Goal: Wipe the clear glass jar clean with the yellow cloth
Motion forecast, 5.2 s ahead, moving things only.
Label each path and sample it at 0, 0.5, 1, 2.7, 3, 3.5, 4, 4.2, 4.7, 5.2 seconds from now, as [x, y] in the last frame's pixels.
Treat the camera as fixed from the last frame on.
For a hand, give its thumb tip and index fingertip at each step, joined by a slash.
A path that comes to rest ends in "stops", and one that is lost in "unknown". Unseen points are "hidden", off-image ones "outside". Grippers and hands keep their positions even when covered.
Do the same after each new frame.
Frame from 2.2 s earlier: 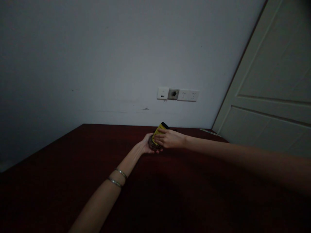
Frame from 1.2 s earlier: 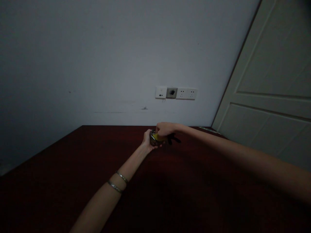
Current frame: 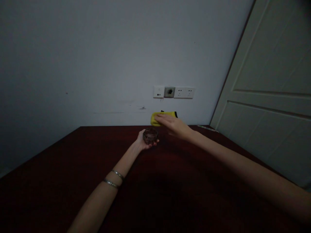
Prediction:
clear glass jar: [150, 136] [153, 147] [149, 130] [150, 133] [148, 131] [149, 135] [155, 132] [153, 133] [151, 131] [155, 140]
yellow cloth with black trim: [162, 118] [156, 135] [158, 129] [156, 134] [152, 133] [156, 135] [159, 134] [156, 137] [152, 136] [160, 141]
left hand: [149, 130]/[156, 135] [158, 138]/[162, 147] [145, 124]/[150, 126] [150, 125]/[153, 128] [145, 124]/[151, 125] [145, 121]/[152, 127] [154, 127]/[155, 131] [151, 126]/[154, 130] [147, 125]/[154, 125] [159, 130]/[161, 140]
right hand: [165, 127]/[155, 120] [159, 150]/[152, 151] [153, 137]/[149, 131] [154, 141]/[149, 136] [149, 142]/[145, 134] [155, 144]/[151, 141] [158, 141]/[153, 139] [157, 144]/[150, 137] [151, 141]/[146, 133] [160, 149]/[154, 146]

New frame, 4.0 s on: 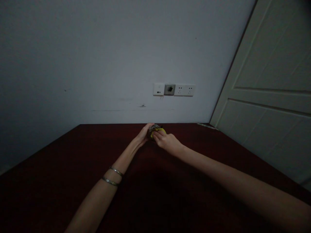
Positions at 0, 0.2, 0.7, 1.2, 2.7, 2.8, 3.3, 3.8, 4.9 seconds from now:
clear glass jar: [155, 130] [153, 131] [151, 129] [155, 138] [154, 141] [154, 140] [149, 133] [154, 128] [150, 125]
yellow cloth with black trim: [159, 132] [156, 135] [152, 134] [160, 139] [155, 129] [155, 129] [150, 123] [157, 119] [162, 122]
left hand: [153, 124]/[155, 129] [151, 124]/[154, 127] [146, 123]/[154, 123] [159, 128]/[160, 138] [154, 129]/[162, 140] [154, 128]/[163, 139] [146, 124]/[153, 128] [152, 121]/[158, 123] [147, 121]/[152, 119]
right hand: [158, 139]/[153, 137] [157, 142]/[150, 135] [151, 138]/[146, 131] [160, 147]/[154, 144] [161, 139]/[150, 133] [160, 139]/[150, 133] [158, 135]/[144, 124] [163, 128]/[150, 118] [172, 131]/[155, 126]

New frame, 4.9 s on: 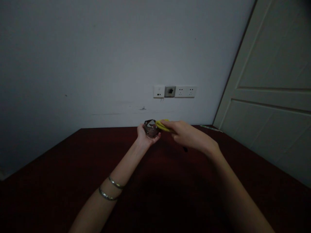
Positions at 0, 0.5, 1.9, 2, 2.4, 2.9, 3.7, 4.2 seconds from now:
clear glass jar: [151, 128] [154, 129] hidden hidden [153, 128] [162, 134] [155, 130] [152, 131]
yellow cloth with black trim: [164, 126] [180, 117] [153, 131] [154, 131] [166, 128] [161, 121] [164, 124] [159, 131]
right hand: [175, 135]/[157, 129] [185, 123]/[171, 113] [166, 138]/[144, 129] [168, 138]/[145, 130] [183, 134]/[158, 128] [171, 126]/[155, 118] [172, 132]/[156, 128] [170, 140]/[150, 133]

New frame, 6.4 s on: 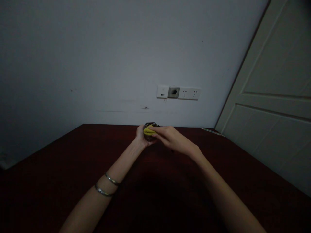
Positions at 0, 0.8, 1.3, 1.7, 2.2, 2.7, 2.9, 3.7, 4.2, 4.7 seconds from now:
clear glass jar: [152, 130] [154, 131] [156, 135] [156, 135] [155, 135] [158, 134] [159, 130] [156, 130] [158, 132] [154, 132]
yellow cloth with black trim: [150, 131] [181, 129] [175, 143] [174, 145] [172, 144] [174, 143] [174, 139] [172, 142] [177, 114] [159, 124]
left hand: [148, 126]/[152, 126] [151, 123]/[162, 129] [153, 122]/[165, 130] [154, 122]/[166, 132] [153, 123]/[162, 131] [152, 123]/[163, 130] [150, 122]/[162, 127] [150, 122]/[159, 127] [153, 121]/[164, 128] [148, 121]/[161, 127]
right hand: [154, 136]/[145, 131] [181, 116]/[174, 120] [164, 131]/[163, 136] [161, 134]/[162, 138] [161, 134]/[164, 136] [163, 132]/[167, 136] [164, 128]/[169, 132] [161, 131]/[165, 133] [180, 104]/[179, 109] [156, 133]/[152, 122]

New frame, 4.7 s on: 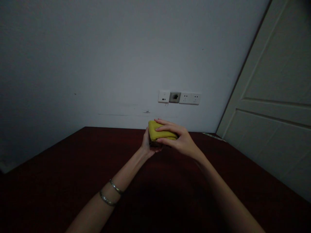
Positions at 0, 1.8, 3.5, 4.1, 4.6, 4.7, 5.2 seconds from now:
yellow cloth with black trim: [161, 132] [159, 134] [170, 133] [170, 135] [167, 133] stops
right hand: [158, 141]/[155, 130] [159, 142]/[152, 136] [166, 137]/[163, 127] [165, 140]/[161, 132] [161, 135]/[158, 129] [163, 131]/[161, 125] [163, 131]/[161, 125]

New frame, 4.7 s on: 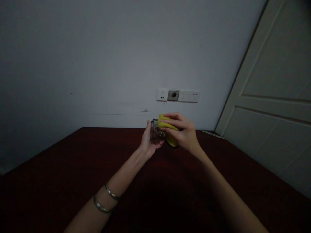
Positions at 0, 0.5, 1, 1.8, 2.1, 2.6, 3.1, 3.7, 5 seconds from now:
clear glass jar: [157, 131] [157, 132] [158, 132] [161, 132] [166, 127] [166, 128] [166, 127] [165, 130] [162, 132]
yellow cloth with black trim: [168, 130] [168, 131] [172, 130] [171, 131] [176, 129] [179, 133] [179, 127] [177, 128] [171, 128]
right hand: [162, 130]/[159, 124] [162, 129]/[159, 124] [168, 119]/[169, 118] [158, 140]/[163, 111] [165, 127]/[173, 106] [169, 122]/[172, 107] [180, 120]/[175, 105] [173, 122]/[170, 115] [164, 130]/[162, 121]

